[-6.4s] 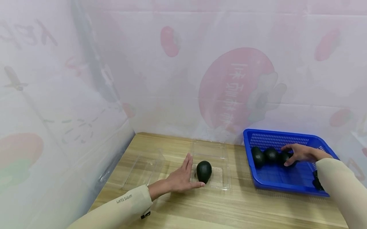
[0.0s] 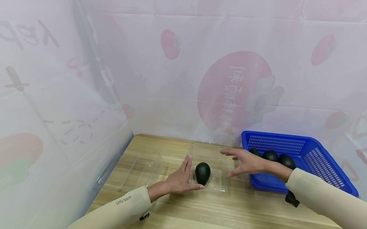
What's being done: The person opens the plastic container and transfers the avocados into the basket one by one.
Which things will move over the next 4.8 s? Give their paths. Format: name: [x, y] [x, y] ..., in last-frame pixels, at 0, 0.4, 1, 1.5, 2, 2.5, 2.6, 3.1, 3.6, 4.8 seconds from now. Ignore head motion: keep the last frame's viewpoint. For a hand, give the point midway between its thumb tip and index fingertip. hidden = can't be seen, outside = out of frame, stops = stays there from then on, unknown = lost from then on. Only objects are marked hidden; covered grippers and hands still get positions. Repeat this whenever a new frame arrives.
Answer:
right hand: [218, 162] [214, 164] [207, 168] [201, 168] [197, 170] [197, 173] [197, 173] [196, 174] [195, 176] [196, 177]

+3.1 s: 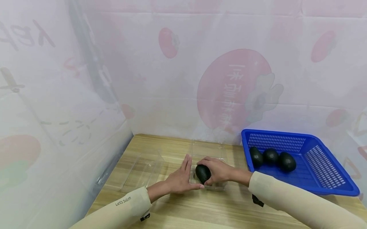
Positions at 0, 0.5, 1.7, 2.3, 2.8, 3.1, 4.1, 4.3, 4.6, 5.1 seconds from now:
dark green avocado: [204, 174] [204, 175] [205, 175] [206, 175] [208, 172] [210, 170] [215, 165] [217, 164] [220, 162] [228, 159]
right hand: [196, 173] [195, 175] [196, 177] [197, 176] [199, 173] [200, 171] [205, 166] [207, 165] [210, 163] [217, 160]

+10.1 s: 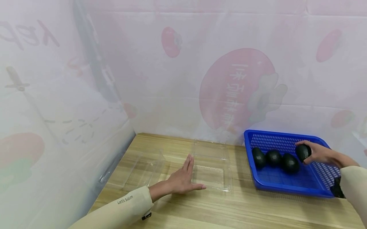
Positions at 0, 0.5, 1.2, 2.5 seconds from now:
dark green avocado: [303, 153] [303, 155] [303, 156] [308, 167]

